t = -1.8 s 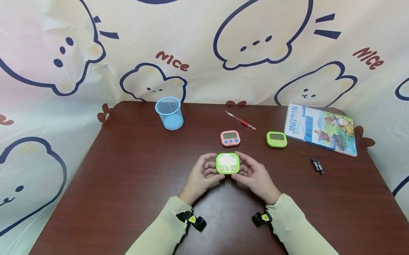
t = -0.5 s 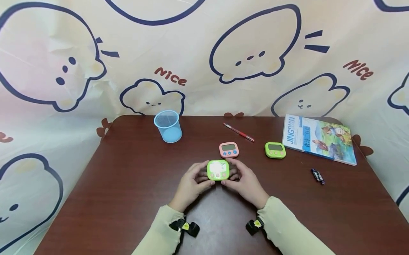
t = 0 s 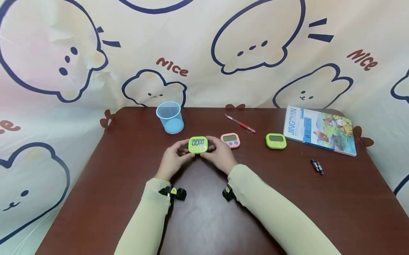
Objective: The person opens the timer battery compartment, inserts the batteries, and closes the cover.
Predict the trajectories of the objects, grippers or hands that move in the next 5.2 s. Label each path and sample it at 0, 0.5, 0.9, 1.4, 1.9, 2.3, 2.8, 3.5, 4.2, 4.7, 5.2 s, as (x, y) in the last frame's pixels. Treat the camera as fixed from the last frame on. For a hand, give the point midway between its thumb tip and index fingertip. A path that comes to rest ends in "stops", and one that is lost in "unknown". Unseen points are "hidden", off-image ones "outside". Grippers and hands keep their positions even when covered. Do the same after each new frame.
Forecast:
pink digital timer: (231, 140) (231, 140) (231, 140) (231, 140) (230, 140) (230, 140) (230, 141) (236, 153) (239, 155) (232, 162) (231, 157)
left hand: (189, 148) (185, 144) (184, 144) (197, 141) (217, 140) (221, 141) (220, 142) (226, 155) (229, 159) (234, 164) (229, 160)
right hand: (200, 146) (195, 143) (197, 142) (215, 140) (232, 136) (230, 141) (230, 142) (238, 155) (236, 157) (228, 162) (228, 162)

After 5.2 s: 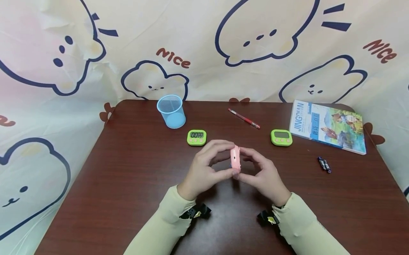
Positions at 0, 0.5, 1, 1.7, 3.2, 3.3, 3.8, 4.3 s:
pink digital timer: (236, 159) (238, 156) (240, 152) (239, 150) (244, 167) (243, 163) (237, 153) (238, 153)
pink battery cover: hidden (239, 165) (243, 160) (244, 156) (247, 158) (244, 154) (237, 144) (239, 144)
left hand: (233, 160) (228, 156) (223, 153) (220, 153) (235, 165) (234, 163) (229, 154) (229, 154)
right hand: (231, 161) (239, 157) (244, 152) (247, 153) (246, 160) (245, 158) (239, 154) (240, 154)

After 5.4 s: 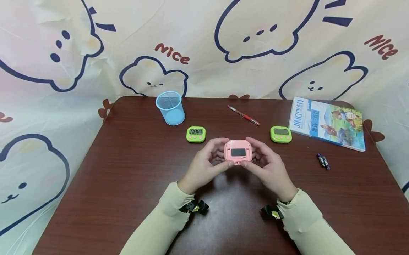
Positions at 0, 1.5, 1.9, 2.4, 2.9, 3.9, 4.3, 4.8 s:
pink digital timer: (238, 152) (236, 164) stops
pink battery cover: (238, 143) (235, 154) (237, 155) (242, 152) (270, 152) (299, 168) stops
left hand: (228, 152) (230, 158) (231, 158) (236, 161) (233, 162) stops
right hand: (240, 150) (234, 156) (237, 156) (242, 152) (268, 153) (299, 171) (299, 170) (288, 165)

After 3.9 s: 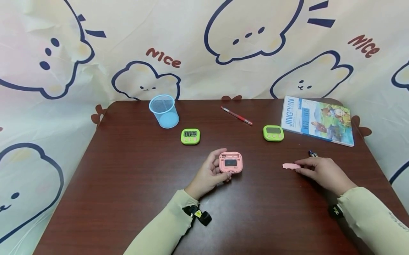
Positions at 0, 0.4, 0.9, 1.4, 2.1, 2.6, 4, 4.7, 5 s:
dark AAA battery: (314, 154) (314, 154) (314, 154) (316, 156) (318, 158) (319, 154) (241, 155) (233, 157) (230, 156)
right hand: (291, 169) (292, 168) (281, 163) (299, 155) (317, 156) (316, 157) (241, 155) (231, 158) (238, 155)

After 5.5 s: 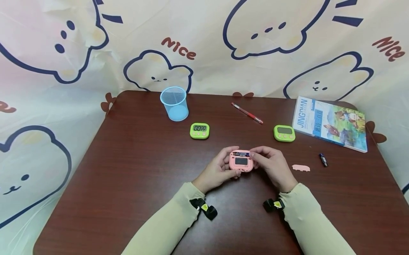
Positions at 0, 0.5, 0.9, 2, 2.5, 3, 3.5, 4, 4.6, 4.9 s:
pink battery cover: (301, 168) (301, 168) (301, 168) (302, 168) (285, 168) (256, 154) (242, 153) (239, 151) (238, 154) (239, 158)
left hand: (236, 160) (236, 160) (235, 159) (236, 159) (236, 160) (236, 160) (237, 160) (234, 155) (231, 151) (233, 155)
right hand: (245, 153) (248, 154) (273, 160) (300, 172) (286, 170) (258, 155) (242, 151) (239, 150) (237, 154) (237, 154)

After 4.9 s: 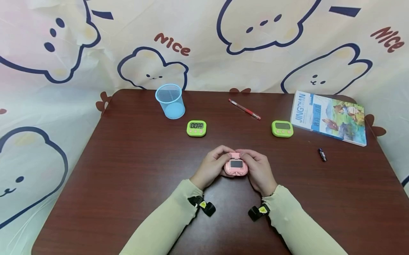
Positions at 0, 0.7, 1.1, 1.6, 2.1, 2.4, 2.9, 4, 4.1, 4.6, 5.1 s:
pink digital timer: (236, 164) (235, 158) (235, 159) (235, 158) (234, 157) (232, 154) (238, 151) (233, 151) (234, 150) (232, 144) (234, 141)
pink battery cover: (236, 156) (235, 150) (235, 151) (235, 150) (234, 149) (232, 147) (238, 143) hidden hidden hidden hidden
left hand: (230, 152) (226, 148) (227, 148) (228, 149) (226, 148) (220, 147) (227, 149) (220, 144) stops

